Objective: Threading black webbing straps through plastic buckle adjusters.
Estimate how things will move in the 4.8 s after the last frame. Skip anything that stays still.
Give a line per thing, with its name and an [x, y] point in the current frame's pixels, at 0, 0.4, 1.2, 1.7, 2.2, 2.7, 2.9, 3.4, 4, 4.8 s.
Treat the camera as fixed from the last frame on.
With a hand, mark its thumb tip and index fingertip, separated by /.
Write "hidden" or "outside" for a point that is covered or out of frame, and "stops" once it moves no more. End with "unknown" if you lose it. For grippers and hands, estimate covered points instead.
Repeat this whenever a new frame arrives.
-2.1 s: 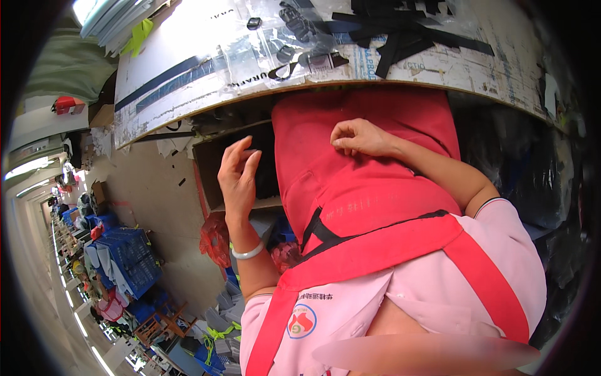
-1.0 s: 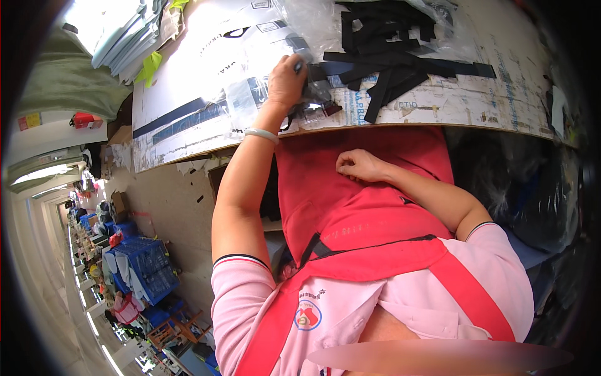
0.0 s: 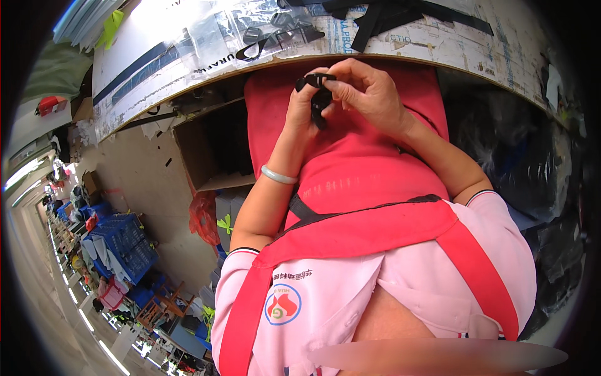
handful of black plastic buckles: [319, 100] [332, 126] [296, 110] [295, 115] [315, 119] [318, 116] [317, 117] [310, 120] [304, 107] [295, 106]
black webbing strap: [365, 28] [365, 28] [365, 28] [365, 28] [365, 28] [365, 28] [368, 24] [349, 110] [310, 125] [336, 116]
left hand: [321, 78]/[328, 76] [341, 115]/[352, 115] [282, 86]/[294, 88] [291, 84]/[315, 88] [314, 94]/[327, 94] [315, 94]/[332, 99] [314, 90]/[327, 96] [309, 91]/[318, 96] [293, 82]/[305, 81] [309, 92]/[307, 83]
right hand: [333, 87]/[327, 81] [329, 101]/[327, 104] [327, 127]/[328, 126] [300, 121]/[297, 113] [338, 96]/[344, 99] [366, 50]/[362, 31] [364, 58]/[356, 50] [334, 91]/[333, 91] [318, 126]/[319, 123] [327, 78]/[326, 88]

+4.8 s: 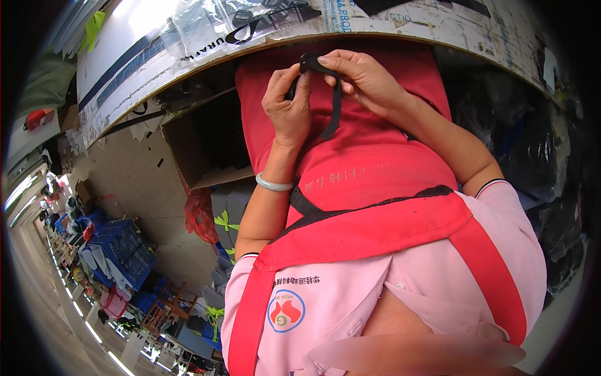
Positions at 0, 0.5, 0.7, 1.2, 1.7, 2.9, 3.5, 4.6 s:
handful of black plastic buckles: [292, 90] [294, 94] [291, 97] [302, 95] [291, 108] [302, 124] [303, 118] [310, 96]
black webbing strap: [336, 99] [330, 94] [322, 90] [322, 76] [325, 93] [333, 59] hidden hidden
left hand: [306, 74]/[304, 65] [310, 78]/[308, 67] [298, 80]/[300, 70] [303, 72]/[302, 64] [317, 96]/[317, 85] [302, 102]/[308, 95] [285, 91]/[307, 88] [316, 92]/[318, 88]
right hand: [326, 58]/[325, 69] [327, 56]/[324, 62] [323, 64]/[318, 68] [328, 79]/[340, 86] [330, 81]/[329, 86] [334, 45]/[337, 41] [311, 106]/[319, 107] [374, 15]/outside

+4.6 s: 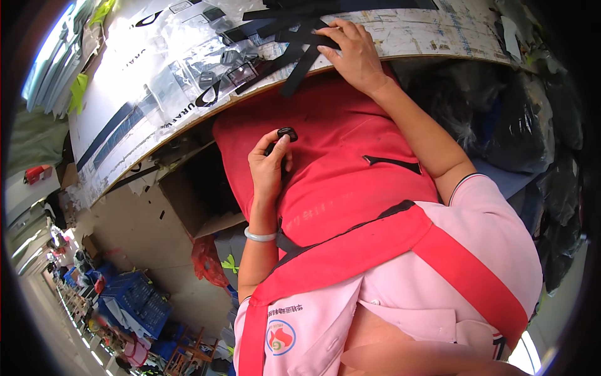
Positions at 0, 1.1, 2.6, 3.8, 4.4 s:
handful of black plastic buckles: [280, 142] [263, 149] [270, 165] [254, 174] [251, 160]
black webbing strap: [306, 39] [311, 133] [289, 134] hidden hidden
black webbing strap: [266, 71] [266, 71] [266, 71] [285, 91] [305, 153]
left hand: [284, 137]/[286, 133] [273, 132]/[268, 126] [293, 148]/[291, 141] [243, 154]/[248, 148] [264, 147]/[261, 141]
right hand: [323, 48]/[320, 33] [290, 121]/[292, 129] [291, 117]/[290, 118] [275, 102]/[266, 88] [288, 150]/[296, 152]

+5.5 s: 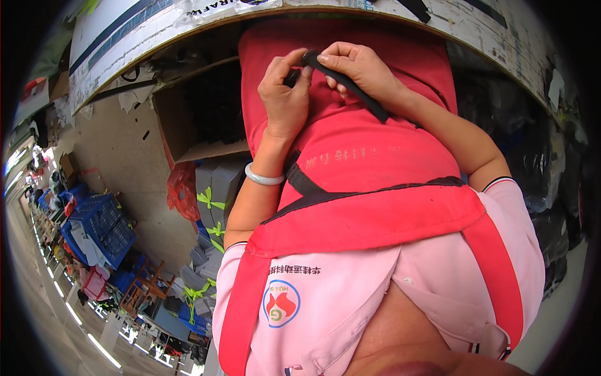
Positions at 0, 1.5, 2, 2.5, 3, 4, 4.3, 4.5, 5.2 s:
handful of black plastic buckles: [292, 79] [291, 81] [246, 112] [299, 85] [292, 93] [299, 75] [302, 74] [305, 75] [311, 82]
black webbing strap: [350, 86] [323, 74] [284, 84] hidden hidden hidden hidden hidden hidden
black webbing strap: hidden hidden hidden hidden outside [353, 84] [356, 79] [366, 72] [370, 87]
left hand: [309, 68]/[304, 50] [314, 70]/[314, 61] [268, 100]/[270, 87] [318, 79]/[308, 52] [291, 68]/[295, 72] [321, 62]/[322, 55] [323, 61]/[322, 51] [326, 63]/[325, 52] [340, 67]/[338, 57]
right hand: [324, 58]/[323, 67] [329, 57]/[327, 63] [306, 72]/[301, 65] [304, 84]/[304, 81] [377, 22]/[377, 8] [331, 52]/[335, 75] [334, 45]/[337, 66] [339, 40]/[336, 54] [352, 47]/[338, 46]

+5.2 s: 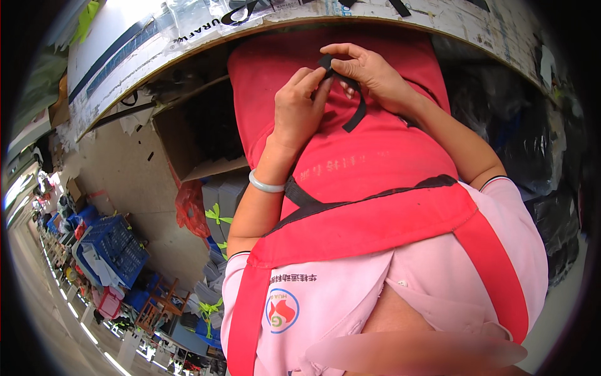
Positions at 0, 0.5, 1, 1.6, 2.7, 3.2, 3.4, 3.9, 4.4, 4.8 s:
handful of black plastic buckles: [300, 96] [304, 100] [288, 86] [288, 86] [299, 112] [299, 113] [288, 111] [266, 108] [288, 105] [289, 98]
black webbing strap: [357, 94] [327, 57] [321, 63] [316, 63] [328, 72] [331, 72] [272, 109] hidden hidden hidden
black webbing strap: outside outside outside outside outside outside outside [352, 12] [312, 93] [317, 88]
left hand: [326, 78]/[323, 68] [308, 58]/[315, 57] [315, 66]/[312, 54] [313, 69]/[310, 57] [325, 97]/[332, 89] [324, 100]/[330, 93] [254, 128]/[256, 117] [266, 100]/[264, 81] [289, 86]/[290, 78] [303, 88]/[303, 71]
right hand: [335, 58]/[323, 57] [340, 50]/[332, 45] [328, 59]/[329, 55] [331, 65]/[326, 53] [334, 50]/[331, 52] [331, 47]/[331, 51] [336, 44]/[334, 36] [349, 23]/[346, 9] [309, 89]/[307, 90] [311, 79]/[307, 82]

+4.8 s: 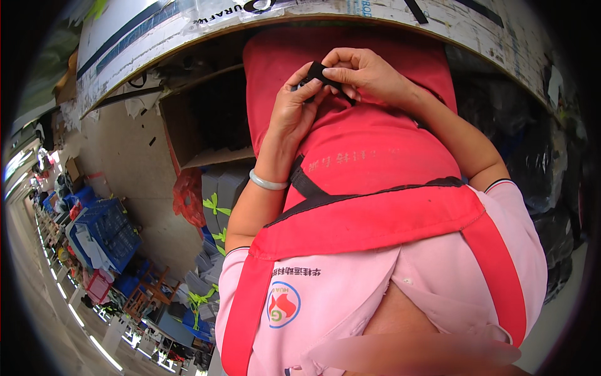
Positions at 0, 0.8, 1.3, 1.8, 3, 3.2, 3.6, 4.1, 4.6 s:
handful of black plastic buckles: [302, 89] [302, 85] [305, 86] [313, 91] [302, 96] [289, 97] [266, 99] [307, 86] [312, 95]
black webbing strap: [332, 82] [336, 86] [336, 77] [330, 55] [337, 74] [260, 97] hidden hidden hidden
black webbing strap: [416, 11] [416, 11] [416, 11] [416, 11] [416, 11] [416, 11] [410, 6] [403, 27] [338, 87]
left hand: [317, 80]/[318, 64] [325, 75]/[323, 67] [322, 78]/[319, 67] [316, 58]/[324, 59] [329, 90]/[333, 83] [237, 108]/[239, 94] [265, 90]/[264, 75] [304, 78]/[313, 71] [308, 80]/[318, 66]
right hand: [326, 72]/[322, 75] [331, 75]/[335, 84] [332, 60]/[326, 62] [340, 56]/[338, 50] [339, 55]/[341, 52] [369, 39]/[368, 34] [424, 33]/[423, 20] [399, 40]/[395, 32] [329, 74]/[330, 85]

